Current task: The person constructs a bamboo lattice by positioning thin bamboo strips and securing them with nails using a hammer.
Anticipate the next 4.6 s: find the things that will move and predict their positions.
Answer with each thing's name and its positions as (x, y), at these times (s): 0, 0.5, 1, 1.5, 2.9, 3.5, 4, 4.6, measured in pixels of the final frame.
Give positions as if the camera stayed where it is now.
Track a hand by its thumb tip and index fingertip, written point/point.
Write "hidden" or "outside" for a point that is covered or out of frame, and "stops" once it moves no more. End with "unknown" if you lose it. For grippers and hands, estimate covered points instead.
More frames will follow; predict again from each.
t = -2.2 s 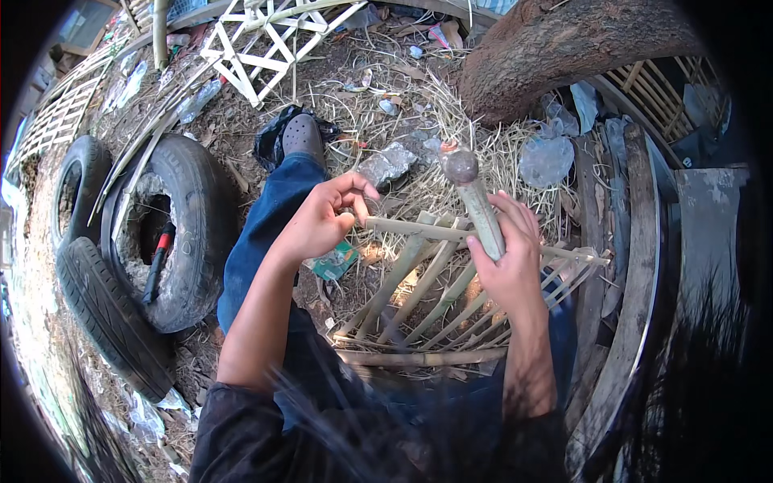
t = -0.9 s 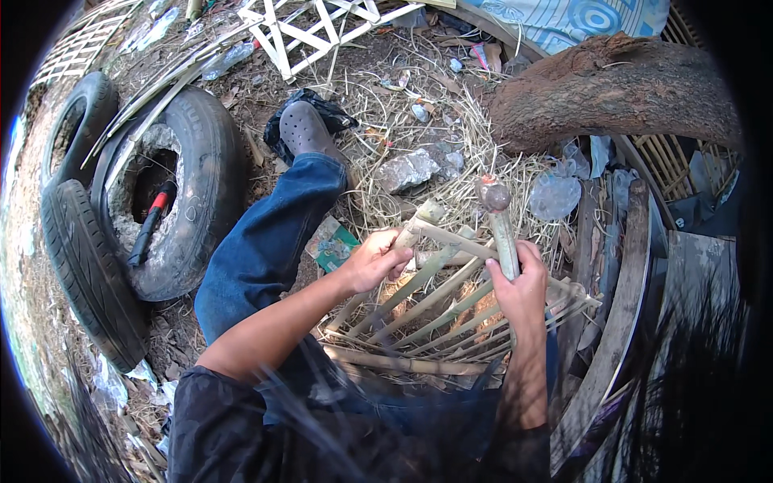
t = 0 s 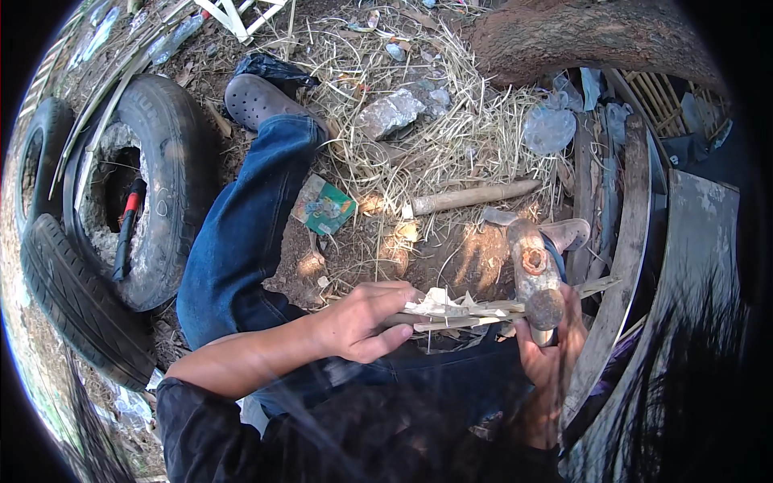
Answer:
hammer with pale handle: (540, 308) (544, 317) (542, 284) (516, 171) (469, 122) (457, 120) (459, 125) (471, 131)
bamboo slat lattice panel: (481, 314) (477, 317) (473, 302) (461, 243) (449, 194) (456, 198) (455, 198) (454, 190)
left hand: (410, 332)/(426, 303) (403, 328)/(434, 287) (425, 336)/(423, 276) (434, 187)/(426, 183) (426, 121)/(410, 148) (422, 128)/(393, 145) (458, 147)/(462, 134) (454, 150)/(460, 126)
right hand: (521, 323)/(535, 303) (515, 335)/(531, 314) (517, 306)/(531, 287) (505, 201)/(515, 188) (466, 140)/(468, 136) (454, 135)/(456, 130) (453, 136)/(460, 130) (464, 143)/(469, 141)

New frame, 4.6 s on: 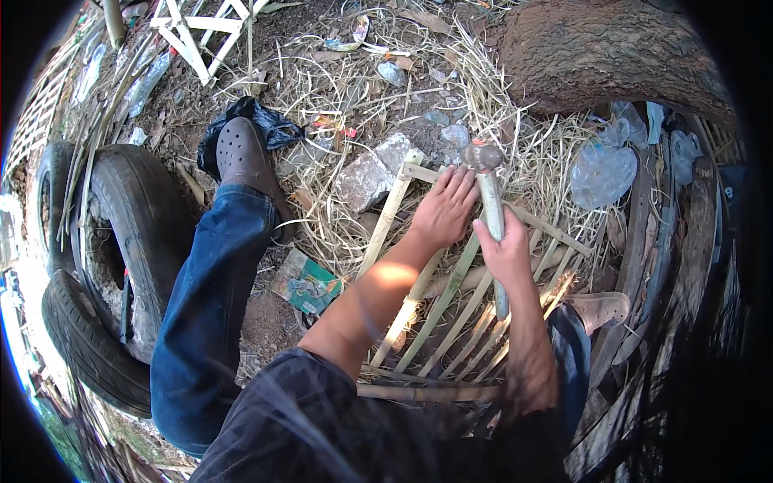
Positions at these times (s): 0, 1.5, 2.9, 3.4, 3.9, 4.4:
hammer with pale handle: (490, 199) (449, 252) (467, 175) (464, 172) (460, 208) (445, 222)
bamboo slat lattice panel: (460, 278) (462, 279) (461, 270) (458, 268) (452, 269) (445, 269)
left hand: (471, 214)/(480, 180) (471, 222)/(482, 191) (406, 172)/(405, 165) (403, 170)/(402, 162) stops
right hand: (478, 220)/(487, 213) (461, 259)/(465, 251) (464, 196)/(467, 194) (461, 195)/(465, 193) (453, 223)/(455, 219) (438, 236)/(443, 228)

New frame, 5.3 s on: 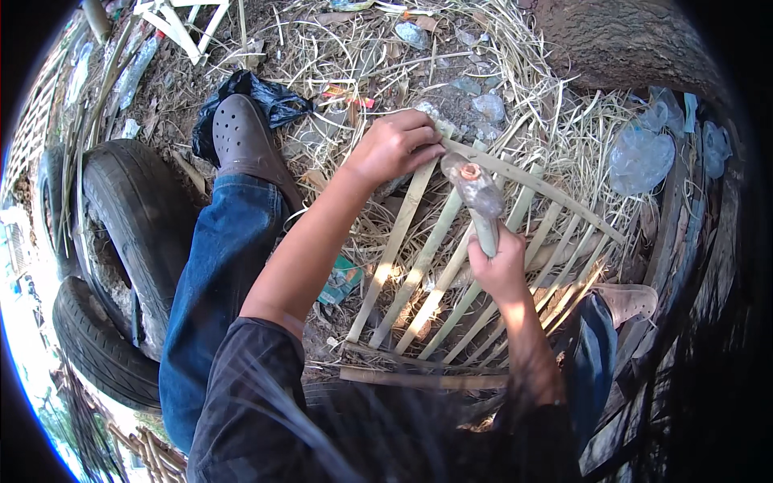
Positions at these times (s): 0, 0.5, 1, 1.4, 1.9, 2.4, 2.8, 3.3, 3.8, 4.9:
hammer with pale handle: (483, 217) (489, 209) (465, 198) (469, 207) (466, 195) (515, 170) (503, 144) (508, 142) (502, 143) (468, 191)
left hand: (438, 148)/(433, 139) (436, 144)/(431, 137) (428, 143)/(427, 134) (430, 141)/(426, 135) (433, 141)/(427, 134) (436, 163)/(447, 116) (433, 161)/(441, 123) (436, 158)/(440, 121) (437, 149)/(429, 128) (425, 146)/(426, 133)
right hand: (473, 236)/(476, 231) (471, 235)/(473, 235) (463, 223)/(465, 219) (462, 226)/(464, 216) (463, 223)/(466, 216) (505, 189)/(513, 183) (501, 167)/(505, 155) (499, 173)/(510, 158) (499, 174)/(508, 158) (470, 219)/(478, 211)

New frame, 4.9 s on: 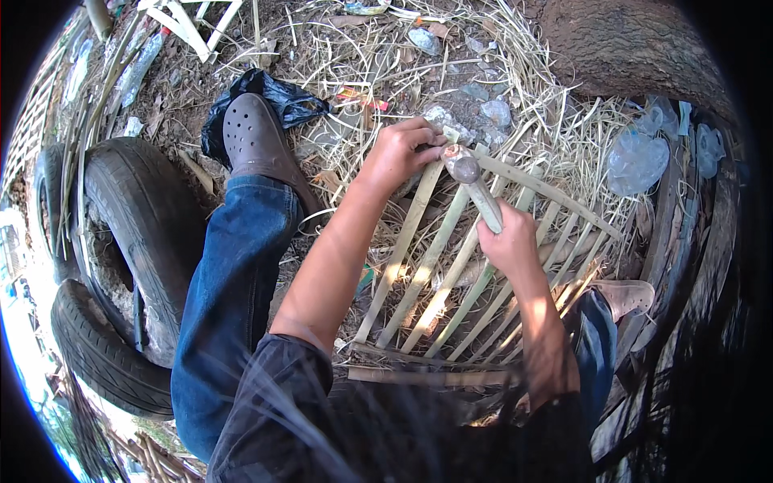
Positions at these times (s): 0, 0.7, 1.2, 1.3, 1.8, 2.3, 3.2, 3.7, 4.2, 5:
hammer with pale handle: (481, 197) (477, 200) (478, 205) (489, 223) (485, 194) (496, 211) (511, 198) (491, 179) (502, 196) (515, 166)
left hand: (440, 153)/(441, 141) (444, 151)/(444, 138) (442, 147)/(437, 140) (443, 149)/(442, 138) (446, 148)/(444, 138) (448, 151)/(448, 140) (449, 147)/(445, 134) (450, 147)/(445, 133) (462, 164)/(469, 102) (437, 207)/(406, 219)
right hand: (483, 223)/(490, 216) (479, 227)/(483, 216) (476, 224)/(481, 214) (477, 225)/(482, 216) (488, 221)/(489, 214) (487, 222)/(487, 213) (496, 213)/(495, 200) (495, 211)/(494, 199) (498, 223)/(497, 214) (507, 185)/(514, 177)

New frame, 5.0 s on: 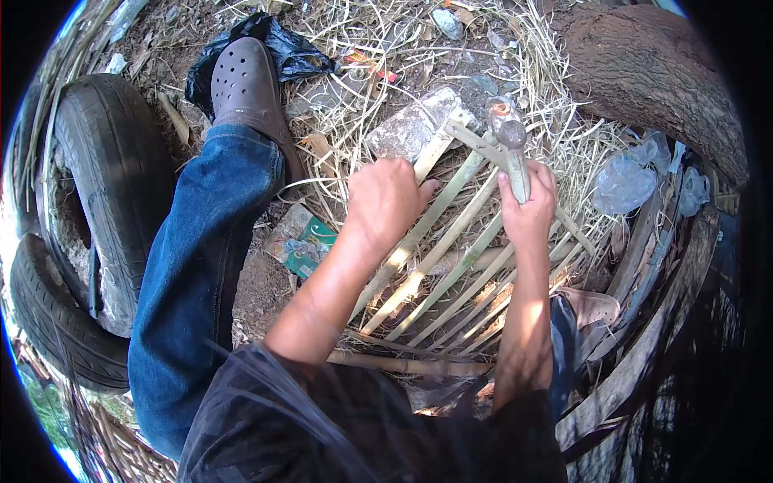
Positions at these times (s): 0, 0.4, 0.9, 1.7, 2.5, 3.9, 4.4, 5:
hammer with pale handle: (515, 162) (512, 145) (516, 147) (475, 192) (469, 208) (458, 210) (466, 200) (457, 171)
left hand: (429, 188)/(394, 196) (404, 204)/(388, 207) (409, 209)/(396, 203) (408, 201)/(402, 211) (405, 199)/(401, 208) (397, 198)/(388, 210) (395, 196)/(389, 210) (404, 197)/(394, 207)
right hand: (504, 179)/(511, 173) (505, 166)/(510, 161) (507, 169)/(514, 167) (465, 207)/(472, 211) (449, 201)/(432, 208) (446, 233)/(451, 226) (453, 222)/(458, 219) (443, 197)/(450, 193)

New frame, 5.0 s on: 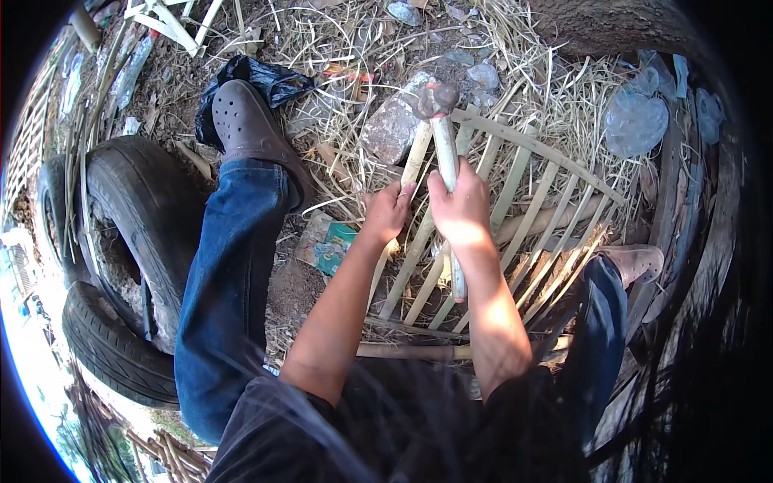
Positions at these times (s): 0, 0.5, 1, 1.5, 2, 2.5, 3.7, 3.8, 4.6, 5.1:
hammer with pale handle: (446, 147) (444, 150) (436, 202) (470, 157) (463, 175) (475, 182) (429, 195) (442, 176) (465, 189) (441, 203)
right hand: (437, 175)/(446, 170) (425, 184)/(442, 181) (425, 222)/(435, 218) (458, 182)/(466, 175) (453, 198)/(461, 186) (462, 202)/(470, 194) (424, 224)/(434, 213) (434, 205)/(441, 201) (449, 219)/(462, 207) (428, 229)/(443, 216)

